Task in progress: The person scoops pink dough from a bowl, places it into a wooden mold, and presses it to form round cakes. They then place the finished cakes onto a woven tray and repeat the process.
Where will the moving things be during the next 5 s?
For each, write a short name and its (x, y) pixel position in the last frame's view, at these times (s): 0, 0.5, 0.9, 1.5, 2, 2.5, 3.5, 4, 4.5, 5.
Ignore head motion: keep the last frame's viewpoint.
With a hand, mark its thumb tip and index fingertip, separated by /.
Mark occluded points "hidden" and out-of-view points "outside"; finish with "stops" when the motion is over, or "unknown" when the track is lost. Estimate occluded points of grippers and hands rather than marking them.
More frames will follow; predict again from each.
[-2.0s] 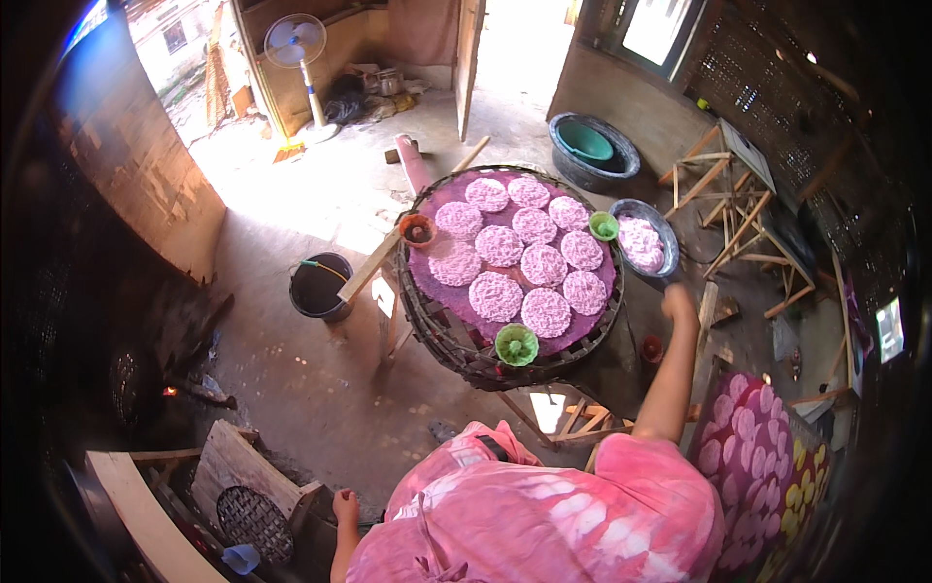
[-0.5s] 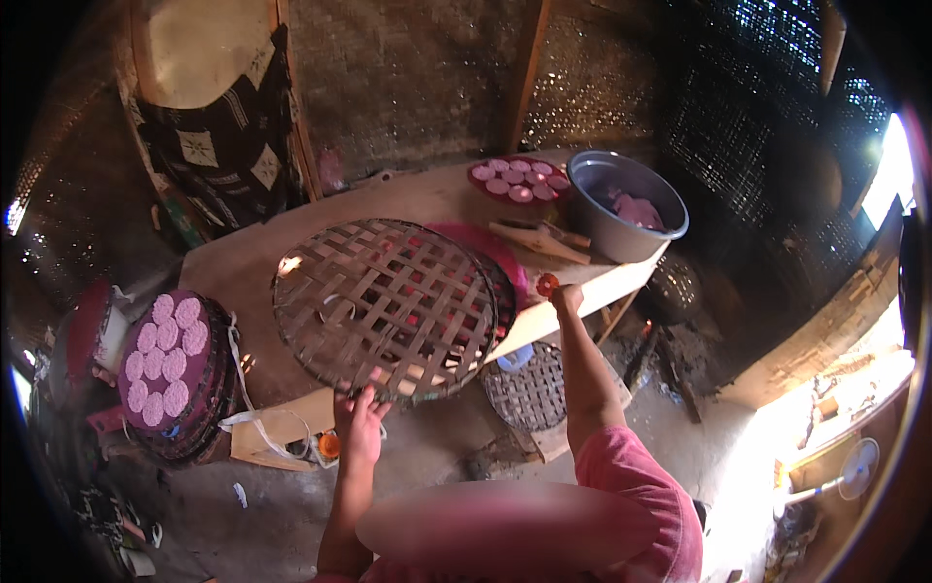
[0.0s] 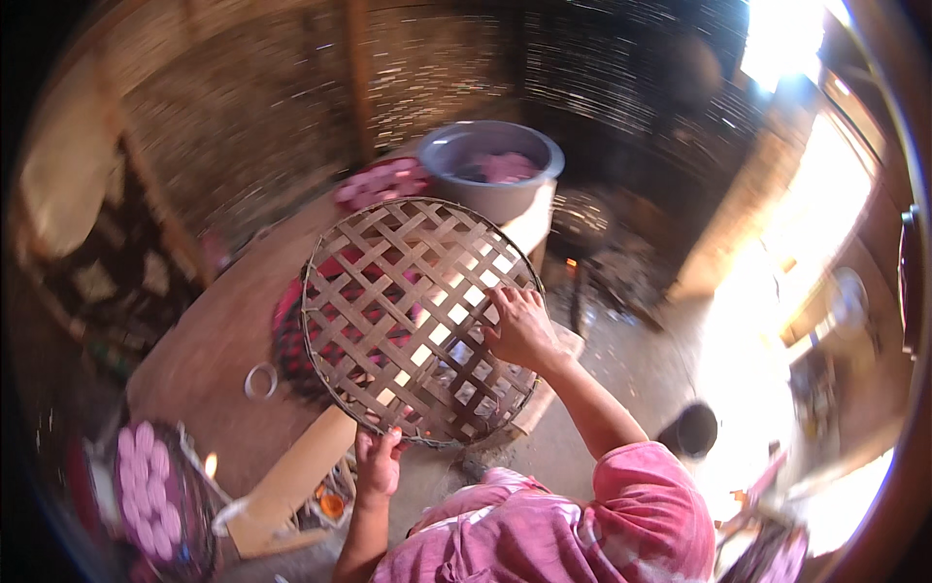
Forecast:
large woven bamboo tray: (422, 321) (767, 457) hidden (788, 581) (714, 546) stops
red mesh mat with pink cakes: (384, 182) (384, 182) (384, 182) (384, 182) (384, 182) (384, 182) (384, 182) (387, 205) (339, 191) (542, 281)
left hand: (394, 435)/(381, 402) (602, 481)/(616, 447) (637, 467)/(639, 455) (651, 460)/(649, 452) (644, 457)/(646, 447) (500, 459)/(498, 447) (327, 236)/(320, 235) (344, 229)/(344, 234) (284, 216)/(283, 221) (387, 241)/(383, 247)
right hand: (483, 329)/(491, 294) (757, 503)/(779, 493) unknown

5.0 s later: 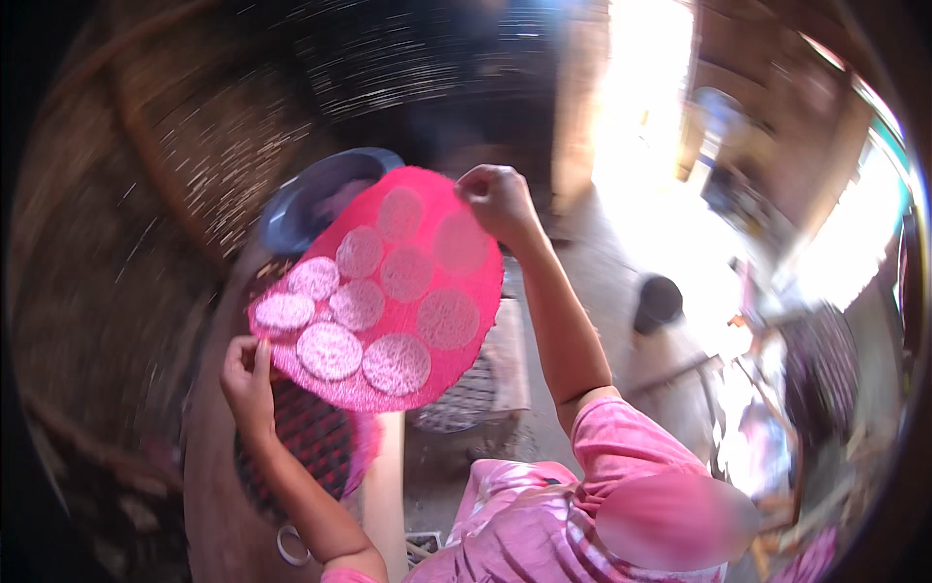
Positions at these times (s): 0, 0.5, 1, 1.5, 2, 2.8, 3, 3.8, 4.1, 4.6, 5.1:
red mesh mat with pink cakes: (382, 291) (790, 386) (779, 422) (705, 402) (698, 379) (698, 379) hidden hidden hidden hidden hidden
small dark woven tray: (299, 445) (299, 445) (299, 445) (299, 445) (299, 445) (299, 445) (299, 445) (195, 337) (205, 278) (200, 287) (200, 287)
empty red mesh mat: (317, 445) (317, 445) (317, 445) (317, 445) (317, 445) (317, 445) (317, 445) (317, 445) (317, 445) (179, 359) (148, 331)
left hand: (258, 341)/(259, 347) (659, 266)/(655, 270) (734, 337)/(728, 339) (661, 327)/(656, 329) (647, 317)/(642, 314) (336, 409)/(333, 402) (271, 436)/(266, 433) (267, 378)/(251, 362) (259, 392)/(247, 375) (180, 367)/(191, 382) (166, 363)/(160, 355)
right hand: (455, 188)/(458, 187) (863, 389)/(863, 392) (821, 480)/(819, 483) (765, 478)/(764, 481) (764, 490)/(762, 496) (370, 356)/(373, 356) (281, 364)/(285, 366) (223, 293)/(219, 295) (228, 260)/(229, 264) (268, 351)/(259, 338) (262, 350)/(250, 333)

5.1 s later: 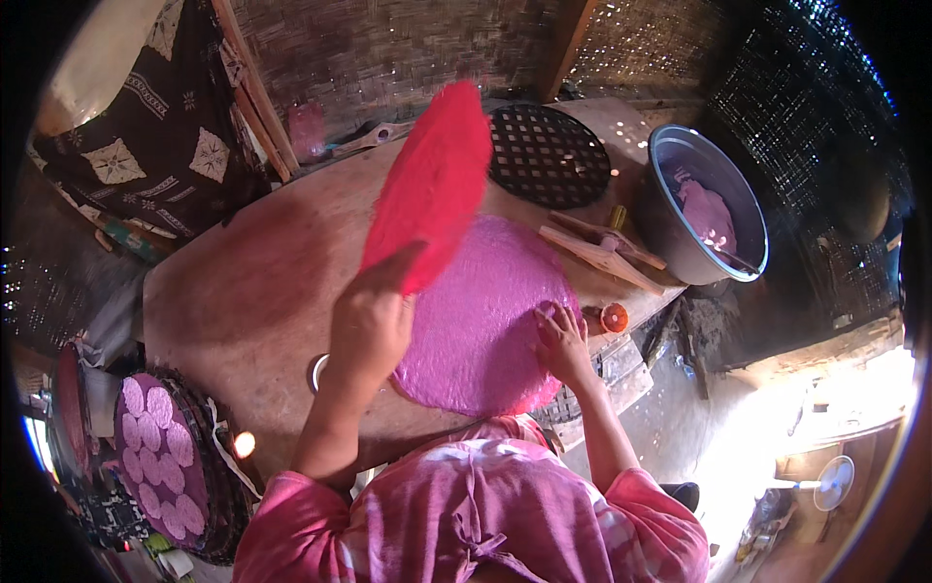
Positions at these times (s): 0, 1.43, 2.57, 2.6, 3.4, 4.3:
empty red mesh mat: (430, 187) (440, 348) hidden hidden hidden hidden
pink-purple mesh mat: (484, 318) (508, 286) (470, 321) stops
white ring mold: (323, 373) (323, 373) (323, 373) (323, 373) (410, 333) (403, 338)
wooden press mold with brass barrel: (609, 238) (609, 238) (609, 238) (609, 238) (605, 225) (383, 340)
wooden press plunger with white peg: (601, 258) (601, 258) (601, 258) (601, 258) (578, 245) (189, 391)
left hand: (410, 289)/(409, 257) (389, 364)/(365, 332) (354, 345)/(337, 326) (346, 352)/(331, 331) (397, 319)/(391, 311) (201, 197)/(291, 153)
right hand: (537, 345)/(545, 307) (575, 237)/(568, 227) (561, 287)/(563, 266) (573, 285)/(575, 264) (614, 267)/(627, 221) (521, 278)/(464, 357)

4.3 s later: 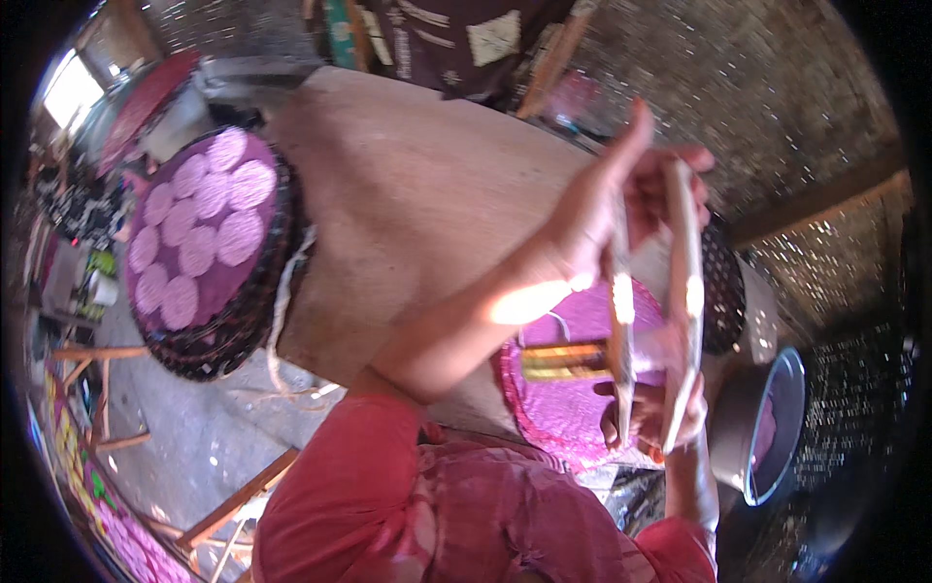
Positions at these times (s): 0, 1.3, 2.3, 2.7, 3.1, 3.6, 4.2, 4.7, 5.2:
white ring mold: (543, 335) (543, 335) (543, 335) (541, 337) (540, 340) (575, 306) stops
wooden press mold with brass barrel: (617, 354) (581, 310) (569, 307) (513, 314) (524, 318) (551, 309) (615, 277) (614, 270) (605, 293)
wooden press plunger with white peg: (681, 332) (614, 258) (603, 276) (492, 335) (491, 339) (502, 331) (661, 245) (656, 234) (656, 259)
left hand: (621, 107)/(697, 172) (531, 202)/(555, 227) (520, 181)/(534, 213) (430, 131)/(448, 248) (445, 190)/(464, 293) (464, 168)/(479, 278) (547, 165)/(565, 194) (560, 173)/(564, 200) (558, 198)/(562, 222)
right hand: (703, 386)/(603, 399) (624, 340)/(610, 386) (602, 344)/(580, 373) (533, 369)/(559, 317) (537, 369)/(563, 316) (574, 333)/(584, 279) (638, 288)/(622, 338) (634, 284)/(633, 335) (623, 312)/(614, 364)

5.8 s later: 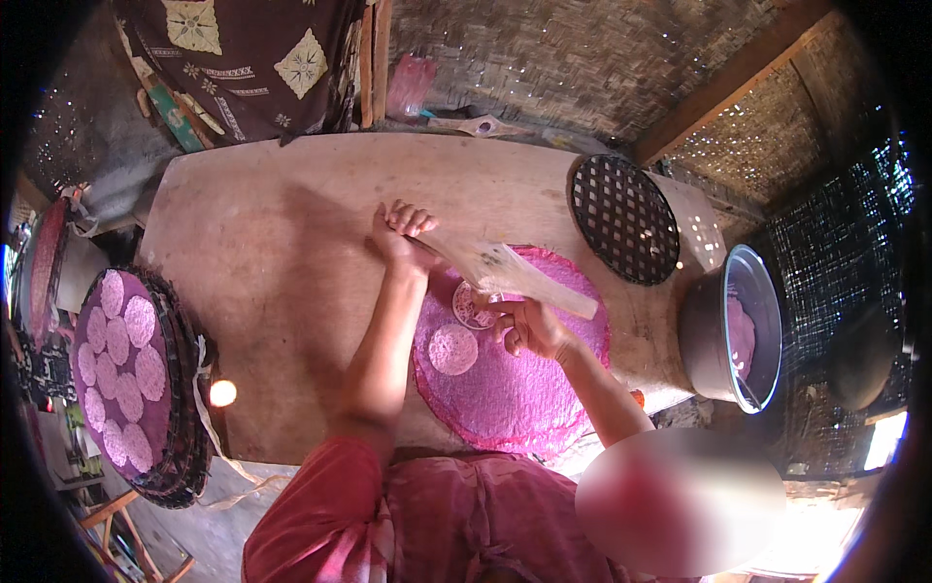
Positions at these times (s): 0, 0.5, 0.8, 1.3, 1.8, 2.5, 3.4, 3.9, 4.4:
wooden press mold with brass barrel: (488, 284) (490, 289) (489, 385) (551, 415) (507, 315) (620, 277) (616, 274) (583, 260) (619, 218)
wooden press plunger with white peg: (502, 268) (521, 278) (494, 362) (616, 429) (677, 375) (633, 329) (647, 308) (619, 311) hidden
dough spatula: (747, 391) (747, 391) (747, 391) (747, 391) (747, 391) (741, 353) (747, 325) (729, 322) (759, 342)
left hand: (381, 197)/(389, 221) (432, 261)/(470, 228) (513, 409)/(512, 408) (542, 434)/(539, 424) (540, 351)/(539, 336) (638, 304)/(638, 290) (645, 285)/(624, 274) (609, 273)/(603, 247) (622, 240)/(630, 200)
right hand: (512, 287)/(482, 301) (564, 317)/(541, 318) (552, 334)/(551, 359) (577, 450)/(585, 411) (768, 341)/(768, 334) (740, 361)/(736, 363) (743, 332)/(740, 335) (722, 339)/(719, 338) (755, 386)/(741, 368)

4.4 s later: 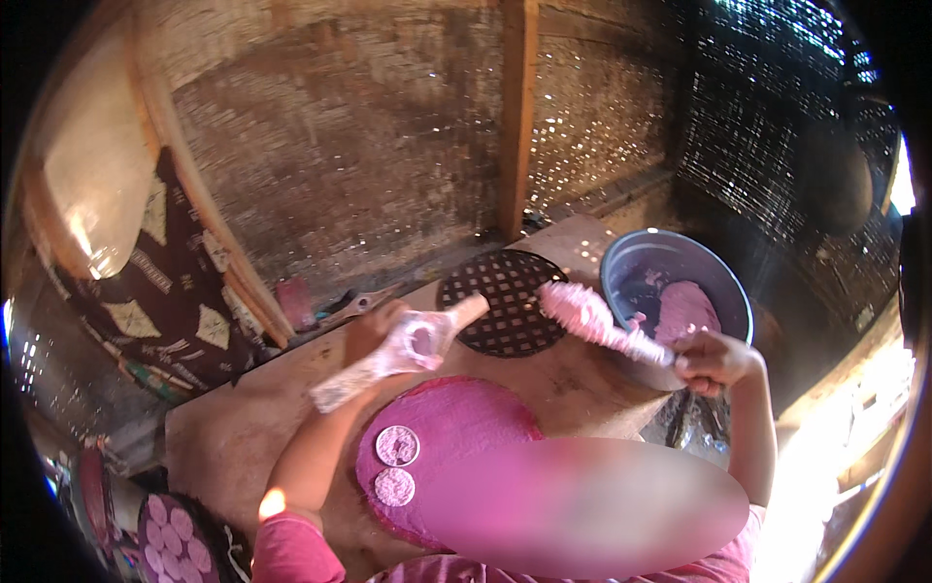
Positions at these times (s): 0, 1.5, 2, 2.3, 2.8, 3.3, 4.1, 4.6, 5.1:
wooden press mold with brass barrel: (412, 344) (384, 421) (359, 370) (393, 359) (365, 354) (351, 363) (389, 467) (369, 432) (396, 433)
wooden press plunger with white peg: hidden hidden hidden hidden (363, 426) (456, 465) (376, 442) (386, 384) (400, 408)
dough spatula: (623, 340) (389, 463) (377, 415) (431, 390) (672, 328) (690, 365) (690, 365) hidden hidden
left hand: (429, 356)/(411, 327) (395, 424)/(371, 399) (381, 365)/(367, 352) (401, 357)/(387, 341) (384, 361)/(372, 351) (360, 374)/(360, 369) (433, 493)/(434, 459) (258, 348)/(293, 324) (322, 387)/(335, 386)
right hand: (674, 368)/(656, 360) (470, 437)/(436, 415) (445, 430)/(431, 400) (474, 410)/(463, 389) (680, 328)/(681, 323) (477, 411)/(417, 453) (403, 495)/(402, 422) (453, 383)/(442, 437) (417, 409)/(439, 440)

